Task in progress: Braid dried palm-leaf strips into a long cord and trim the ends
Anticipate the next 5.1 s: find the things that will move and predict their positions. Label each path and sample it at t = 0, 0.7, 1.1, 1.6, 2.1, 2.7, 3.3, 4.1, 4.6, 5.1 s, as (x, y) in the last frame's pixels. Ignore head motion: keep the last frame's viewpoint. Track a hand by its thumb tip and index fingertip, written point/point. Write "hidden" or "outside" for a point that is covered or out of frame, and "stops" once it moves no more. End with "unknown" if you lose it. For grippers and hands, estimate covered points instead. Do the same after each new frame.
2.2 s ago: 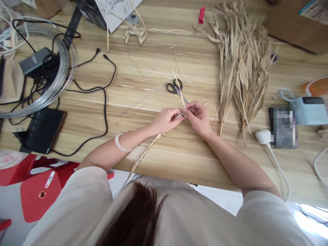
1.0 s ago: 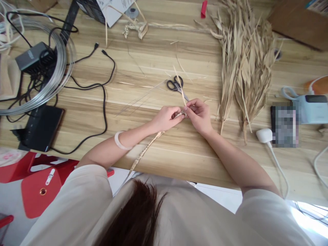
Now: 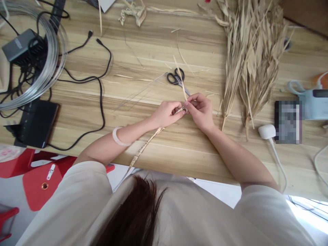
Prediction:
left hand: (186, 112)/(177, 116) (186, 112)/(177, 116) (186, 114)/(178, 116) (186, 114)/(177, 116) (187, 114)/(178, 116) (187, 113)/(178, 116) (187, 113)/(178, 116) (184, 102)/(179, 109) (181, 96)/(179, 105) (184, 104)/(179, 108)
right hand: (184, 102)/(188, 104) (183, 103)/(188, 104) (184, 103)/(187, 104) (183, 102)/(188, 104) (183, 103)/(188, 104) (183, 103)/(187, 104) (184, 103)/(187, 104) (189, 98)/(195, 100) (194, 96)/(197, 99) (195, 96)/(198, 99)

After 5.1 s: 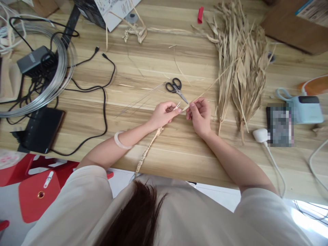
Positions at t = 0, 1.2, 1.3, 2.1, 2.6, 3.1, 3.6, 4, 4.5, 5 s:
braided palm-leaf cord: (158, 133) (156, 126) (156, 126) (156, 127) stops
left hand: (182, 110)/(177, 113) (177, 103)/(174, 104) (177, 103)/(173, 104) (177, 98)/(176, 100) (185, 109)/(181, 108) (185, 109)/(182, 108) (182, 103)/(179, 105) stops
right hand: (191, 103)/(194, 105) (182, 108)/(183, 108) (182, 109)/(184, 108) (192, 101)/(191, 105) (195, 99)/(196, 102) (186, 105)/(189, 105) (184, 107)/(182, 108) (191, 103)/(199, 103) (191, 102)/(193, 104) (200, 97)/(198, 99)

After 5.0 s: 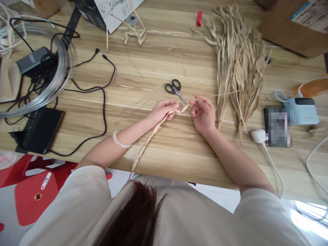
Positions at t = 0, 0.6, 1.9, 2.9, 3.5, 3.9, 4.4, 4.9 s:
left hand: (182, 106)/(179, 107) (183, 106)/(180, 108) (186, 112)/(182, 113) (186, 114)/(181, 115) (186, 116)/(180, 116) (185, 117)/(180, 117) stops
right hand: (200, 98)/(197, 100) (193, 102)/(194, 101) (183, 110)/(186, 107) (181, 111)/(183, 111) (181, 111)/(182, 112) (180, 111)/(182, 113) stops

